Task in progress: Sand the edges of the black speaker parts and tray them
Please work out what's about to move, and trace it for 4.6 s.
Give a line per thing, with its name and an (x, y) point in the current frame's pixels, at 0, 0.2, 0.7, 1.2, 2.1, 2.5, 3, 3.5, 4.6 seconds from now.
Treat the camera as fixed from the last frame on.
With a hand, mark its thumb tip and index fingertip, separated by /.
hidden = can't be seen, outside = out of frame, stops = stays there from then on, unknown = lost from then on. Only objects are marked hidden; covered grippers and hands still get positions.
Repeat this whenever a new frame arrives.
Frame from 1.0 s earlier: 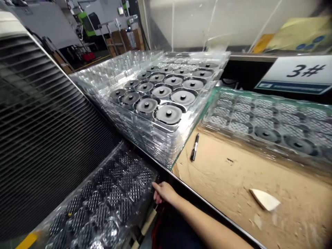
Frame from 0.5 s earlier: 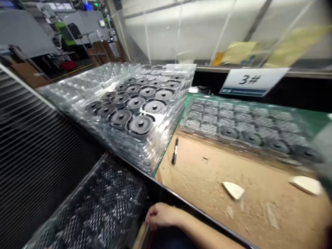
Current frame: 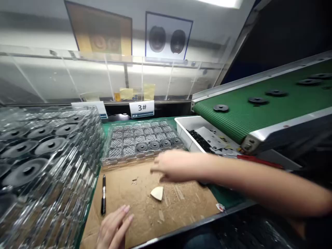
black rounded speaker part: (221, 108) (220, 107) (218, 106) (147, 169) (148, 171) (149, 169) (156, 219) (131, 222) (152, 213)
white wedge-shaped sanding sponge: (157, 193) (157, 193) (157, 193) (157, 193) (157, 193) (157, 193) (157, 193) (156, 193) (151, 203)
left hand: (122, 225)/(133, 217) (133, 201)/(135, 193) (133, 203)/(138, 198) (133, 195)/(139, 193) (134, 191)/(136, 179) (136, 185)/(136, 177) (148, 209)/(163, 210) (121, 233)/(124, 211) (145, 216)/(143, 201)
right hand: (161, 180)/(155, 175) (183, 105)/(182, 104) (209, 106)/(213, 99) (150, 179)/(143, 167) (149, 176)/(148, 165) (149, 179)/(150, 163) (164, 235)/(149, 199) (155, 194)/(154, 183) (160, 200)/(152, 192)

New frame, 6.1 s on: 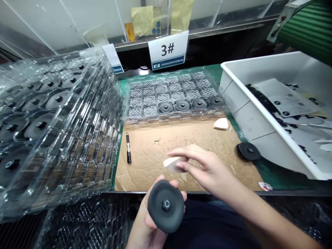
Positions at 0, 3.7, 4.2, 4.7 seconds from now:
black rounded speaker part: hidden (173, 185) (176, 191) (180, 196)
white wedge-shaped sanding sponge: (174, 164) (189, 170) (165, 181) (191, 163)
right hand: (176, 169)/(166, 164) (192, 171)/(182, 166) (189, 198)/(169, 191) (200, 164)/(185, 161)

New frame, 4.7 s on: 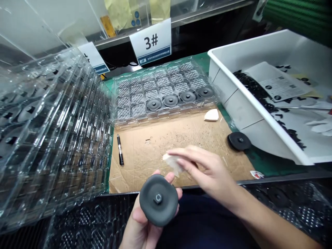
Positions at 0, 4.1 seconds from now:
black rounded speaker part: (158, 199) (160, 207)
white wedge-shaped sanding sponge: (173, 163) (156, 183)
left hand: (135, 211)/(154, 173) (141, 190)/(166, 192)
right hand: (179, 163)/(166, 161) (157, 193)/(141, 202)

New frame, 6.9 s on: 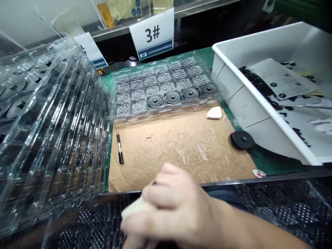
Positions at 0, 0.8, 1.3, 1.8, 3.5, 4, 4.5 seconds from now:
black rounded speaker part: hidden (161, 200) (165, 189) (169, 180) hidden hidden (156, 193)
white wedge-shaped sanding sponge: (137, 209) (183, 171) (151, 212) (169, 153) (138, 208) (153, 176) (161, 158)
left hand: (145, 188)/(154, 174) (142, 222)/(156, 175) unknown
right hand: (144, 219)/(134, 216) (187, 166)/(179, 162) (171, 207)/(155, 208) (178, 154)/(164, 154) (150, 213)/(138, 210) (161, 192)/(150, 192) (167, 161)/(157, 160)

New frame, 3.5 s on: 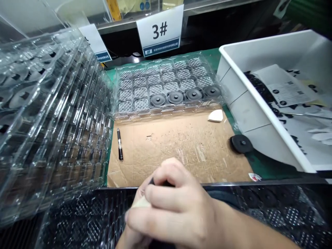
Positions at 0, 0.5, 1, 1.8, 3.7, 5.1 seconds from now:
black rounded speaker part: hidden hidden (156, 191) hidden (151, 197) (159, 196)
white wedge-shaped sanding sponge: (141, 204) (154, 175) (163, 157) (138, 212) (164, 157) (161, 180)
right hand: (152, 209)/(140, 206) (163, 190)/(151, 189) (169, 160)/(158, 159) (154, 192)/(142, 194) (170, 159)/(159, 159) (169, 190)/(152, 193)

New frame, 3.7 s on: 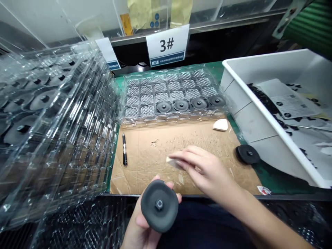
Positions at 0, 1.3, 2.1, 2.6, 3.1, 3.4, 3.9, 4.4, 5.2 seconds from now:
black rounded speaker part: (159, 205) (167, 204) (164, 192) (181, 199) (176, 200) (173, 201) (169, 197) (175, 201) (183, 220)
white wedge-shaped sanding sponge: (174, 163) (174, 186) (171, 216) (206, 201) (182, 174) (176, 167) stops
left hand: (139, 216)/(155, 179) (155, 203)/(163, 178) (156, 203)/(159, 175) (172, 212)/(173, 176) unknown
right hand: (179, 165)/(167, 165) (182, 198)/(163, 200) (177, 214)/(161, 211) (206, 204)/(187, 200) (195, 187)/(176, 190) (180, 165)/(172, 161) (189, 171)/(180, 171) (191, 189)/(184, 181) (194, 231)/(192, 223)

